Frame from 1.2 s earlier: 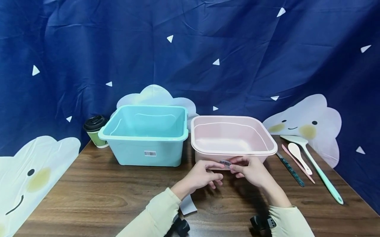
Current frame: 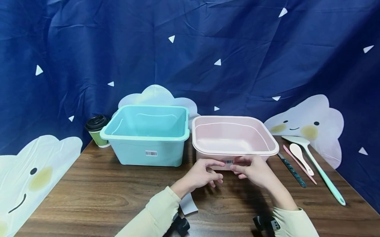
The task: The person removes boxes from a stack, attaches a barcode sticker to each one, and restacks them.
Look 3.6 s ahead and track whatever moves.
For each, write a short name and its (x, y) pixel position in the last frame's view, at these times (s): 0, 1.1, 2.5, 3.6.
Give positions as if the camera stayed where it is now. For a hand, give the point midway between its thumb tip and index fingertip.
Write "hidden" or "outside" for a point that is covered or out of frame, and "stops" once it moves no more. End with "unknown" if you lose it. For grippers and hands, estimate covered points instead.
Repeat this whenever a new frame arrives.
left hand: (229, 172) (210, 160) (205, 147) unknown
right hand: (235, 165) (271, 145) (280, 147) unknown

